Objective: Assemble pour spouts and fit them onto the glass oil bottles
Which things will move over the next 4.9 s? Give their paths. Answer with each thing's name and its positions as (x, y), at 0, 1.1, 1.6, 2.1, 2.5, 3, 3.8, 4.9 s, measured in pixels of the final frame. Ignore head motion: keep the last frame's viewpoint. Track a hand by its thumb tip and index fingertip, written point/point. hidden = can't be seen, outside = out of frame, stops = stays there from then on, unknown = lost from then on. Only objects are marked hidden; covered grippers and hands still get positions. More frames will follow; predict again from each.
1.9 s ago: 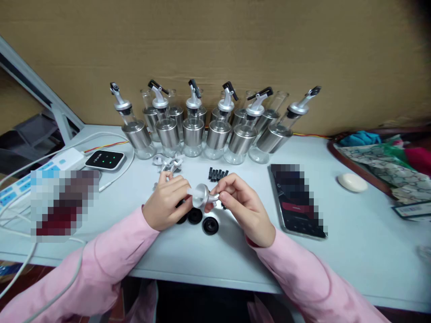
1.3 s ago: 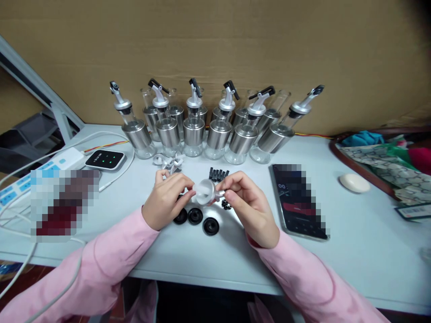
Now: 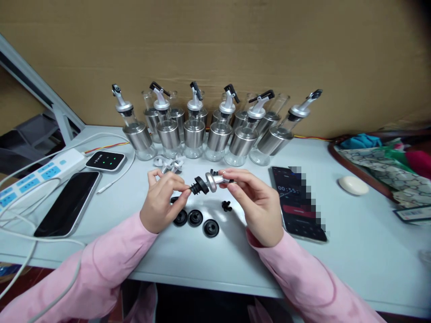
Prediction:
silver pour spout: (213, 181) (209, 185) (198, 189) (199, 194) (198, 196) (199, 201) (202, 196) (186, 194)
black ribbed rubber stopper: (199, 186) (207, 196) (202, 203) (202, 207) (199, 209) (199, 214) (200, 206) (181, 206)
left hand: (187, 188)/(187, 192) (198, 203)/(200, 188) (195, 209)/(198, 193) (195, 213)/(192, 205) (194, 214)/(191, 208) (195, 215)/(189, 214) (201, 205)/(203, 195) (187, 199)/(193, 193)
right hand: (228, 184)/(223, 177) (206, 209)/(205, 183) (206, 213)/(198, 187) (209, 215)/(199, 194) (210, 215)/(199, 198) (210, 216)/(201, 206) (206, 206)/(206, 204) (221, 182)/(221, 187)

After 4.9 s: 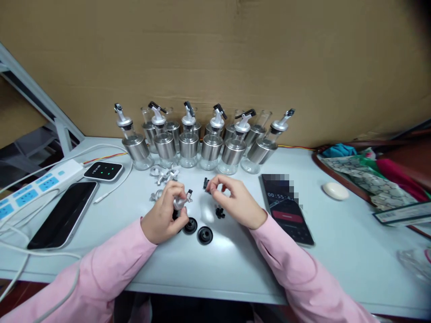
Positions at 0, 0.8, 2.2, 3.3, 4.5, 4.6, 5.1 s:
silver pour spout: (181, 202) (187, 206) (186, 212) (185, 214) (186, 217) (186, 216) (187, 212)
black spout lever: (205, 184) (195, 198) (195, 203) (192, 208) (195, 210) stops
left hand: (182, 207)/(187, 200) (189, 207)/(194, 203) (199, 227)/(197, 192) (199, 233)/(201, 191) (201, 242)/(199, 193) (199, 240)/(198, 192) (199, 222)/(197, 188)
right hand: (214, 189)/(213, 194) (199, 197)/(199, 195) (199, 203)/(195, 198) (192, 215)/(194, 205) (195, 219)/(194, 204) (196, 217)/(191, 202) (200, 210)/(198, 205)

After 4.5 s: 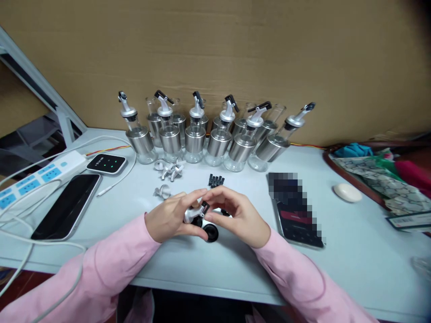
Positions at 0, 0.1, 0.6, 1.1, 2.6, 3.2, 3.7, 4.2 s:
silver pour spout: (193, 214) (193, 213) (195, 209) (227, 186) hidden hidden hidden hidden
black ribbed rubber stopper: hidden hidden (185, 212) (217, 187) (334, 134) (367, 130) outside hidden
black spout lever: (204, 208) (204, 208) (206, 210) (235, 182) hidden hidden hidden hidden
glass oil bottle with steel sleeve: (266, 130) (266, 130) (266, 130) (266, 130) (266, 130) (264, 129) (276, 129) hidden
left hand: (208, 240)/(208, 190) (207, 239)/(208, 189) (207, 220)/(206, 185) (202, 216)/(198, 216) (198, 207)/(203, 207) (197, 207)/(202, 208) (194, 204)/(203, 201) (194, 193)/(194, 160)
right hand: (202, 217)/(202, 201) (203, 214)/(199, 199) (209, 208)/(206, 202) (241, 173)/(238, 178) (321, 125)/(313, 121) (286, 123)/(276, 110) unknown

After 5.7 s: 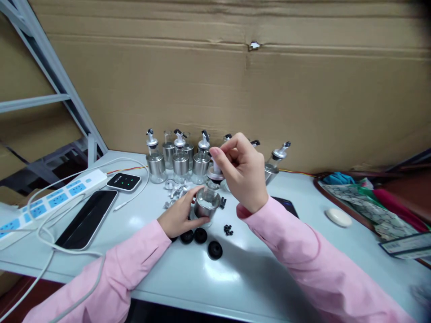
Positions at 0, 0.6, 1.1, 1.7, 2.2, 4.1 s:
silver pour spout: (215, 170) (213, 176) (213, 179) (211, 180) (233, 177) (277, 153)
black ribbed rubber stopper: (214, 180) (211, 185) (211, 187) (221, 187) (228, 186) (274, 160)
black spout lever: hidden hidden (213, 164) (215, 173) (244, 170) (284, 146)
glass oil bottle with steel sleeve: (207, 203) (207, 203) (207, 204) (205, 204) (215, 198) (262, 175)
left hand: (208, 219)/(204, 186) (207, 219)/(205, 187) (208, 220)/(206, 188) (207, 219)/(204, 187) (196, 202)/(189, 172) (163, 175)/(162, 163)
right hand: (212, 149)/(223, 162) (212, 163)/(210, 163) (213, 167)/(207, 168) (205, 180)/(205, 167) (216, 188)/(219, 178) unknown

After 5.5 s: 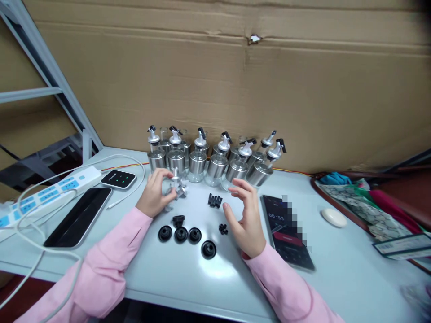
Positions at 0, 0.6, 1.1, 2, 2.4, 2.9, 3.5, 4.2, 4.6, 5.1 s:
silver pour spout: (175, 180) (208, 213) (209, 215) stops
left hand: (174, 186)/(173, 179) (196, 221)/(208, 214) (202, 228)/(210, 217) (205, 228)/(210, 216) stops
right hand: (227, 203)/(228, 191) (217, 207)/(213, 202) (216, 207)/(212, 208) (218, 206)/(213, 207) (216, 207)/(212, 207) (219, 221)/(219, 222) (217, 216)/(217, 220) (219, 206)/(221, 203) (219, 206)/(223, 208) (217, 206)/(222, 207)

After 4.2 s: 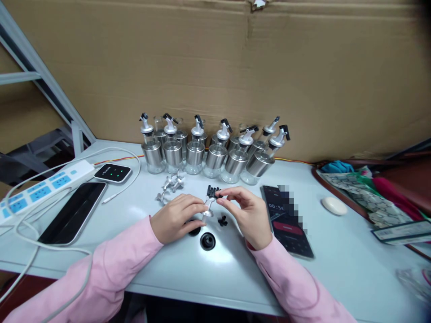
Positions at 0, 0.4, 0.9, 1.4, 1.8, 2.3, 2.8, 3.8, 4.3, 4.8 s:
right hand: (218, 199)/(220, 196) (217, 199)/(222, 200) (216, 199)/(221, 199) (217, 199)/(215, 192) (216, 200)/(214, 193) (216, 201)/(214, 195) (216, 201)/(213, 195) (211, 202)/(210, 206) (217, 196)/(216, 201) (217, 195)/(217, 202)

